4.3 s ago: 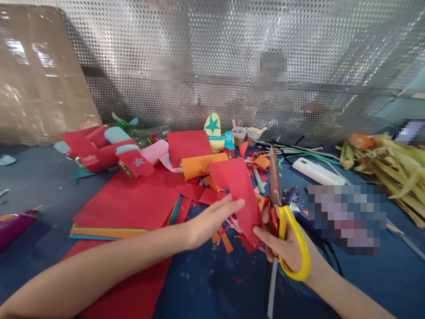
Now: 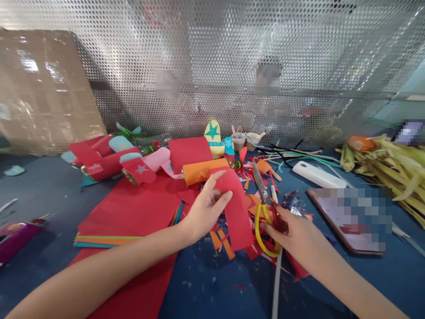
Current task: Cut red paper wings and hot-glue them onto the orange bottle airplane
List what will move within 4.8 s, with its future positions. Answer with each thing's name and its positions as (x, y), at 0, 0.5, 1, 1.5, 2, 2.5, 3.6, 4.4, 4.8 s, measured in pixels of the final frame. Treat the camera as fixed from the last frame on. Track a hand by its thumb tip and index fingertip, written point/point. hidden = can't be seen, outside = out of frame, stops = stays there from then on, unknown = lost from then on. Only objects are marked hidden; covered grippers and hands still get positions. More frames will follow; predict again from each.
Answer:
scissors with yellow and red handles: (266, 208) (258, 214) stops
long red paper wing strip: (236, 210) (241, 212) (254, 202) (260, 200) (253, 248) (251, 259) (259, 295) (257, 302) (260, 306)
short rounded red paper wing: (188, 197) (188, 197) (188, 197) (188, 197) (188, 197) (217, 206) (233, 222) (235, 224) (236, 225)
left hand: (234, 192)/(229, 174) (237, 196)/(226, 182) (239, 196)/(230, 193) (234, 190)/(230, 191) (216, 196)/(214, 205) (206, 213)/(213, 201) (227, 238)/(233, 233) (230, 246)/(235, 233) (222, 246)/(235, 234)
right hand: (264, 221)/(266, 217) (254, 235)/(254, 232) (277, 201)/(275, 201) (281, 200)/(281, 201) (264, 213)/(259, 209) (258, 225)/(255, 227) (249, 251)/(243, 254) (254, 253)/(246, 251) (254, 253)/(246, 256)

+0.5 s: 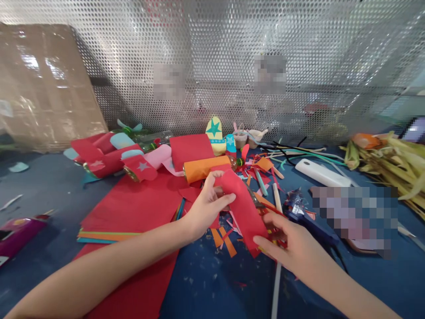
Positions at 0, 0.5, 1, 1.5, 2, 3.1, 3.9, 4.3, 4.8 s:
long red paper wing strip: (243, 209) (256, 199) (262, 198) (254, 245) (253, 256) (260, 292) (259, 299) (261, 302) (262, 301)
short rounded red paper wing: (189, 193) (189, 193) (189, 193) (189, 193) (218, 204) (235, 219) stops
left hand: (239, 194)/(227, 180) (241, 194)/(231, 190) (236, 187)/(231, 189) (218, 193)/(216, 202) (208, 211)/(214, 198) (228, 235)/(234, 230) (231, 243)/(236, 230) (224, 243)/(236, 231) (230, 243)/(235, 232)
right hand: (256, 233)/(255, 230) (279, 199)/(278, 199) (284, 198)/(284, 198) (266, 211)/(261, 207) (260, 222)/(256, 225) (251, 248)/(244, 251) (256, 251)/(247, 248) (256, 251)/(247, 254) (255, 249)/(247, 252)

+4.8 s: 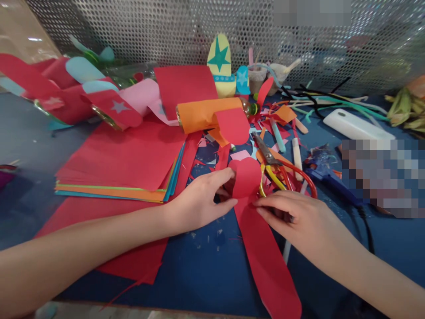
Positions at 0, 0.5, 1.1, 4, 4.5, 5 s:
long red paper wing strip: (267, 255) (279, 234) (259, 183) (229, 155) (223, 156) (213, 164)
short rounded red paper wing: (245, 177) (236, 167) hidden (229, 239) stops
left hand: (234, 200)/(241, 190) (225, 183)/(233, 173) (245, 197)/(245, 204) (234, 159)/(235, 176) (230, 156)/(233, 173) (230, 159)/(232, 172)
right hand: (263, 207)/(252, 209) (281, 185)/(272, 178) (296, 176)/(297, 159) unknown

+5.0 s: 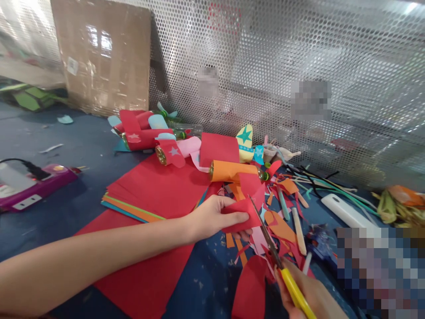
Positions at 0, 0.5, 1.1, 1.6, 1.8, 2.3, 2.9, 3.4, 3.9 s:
scissors with yellow and red handles: hidden (280, 263) (282, 236) (282, 231) stops
long red paper wing strip: (242, 215) (244, 220) (241, 219) (255, 239) (265, 269) (285, 244) (306, 238) (272, 276) (260, 294)
short rounded red paper wing: (250, 288) (250, 288) (250, 288) (250, 288) (250, 288) (256, 312) (224, 202) (240, 249) (247, 228)
left hand: (258, 216)/(254, 226) (256, 223)/(253, 234) (250, 210)/(249, 222) (258, 236)/(246, 228) (265, 265)/(257, 254) (225, 314)/outside (232, 218)/(246, 215) (243, 248)/(254, 243) (244, 243)/(242, 250)

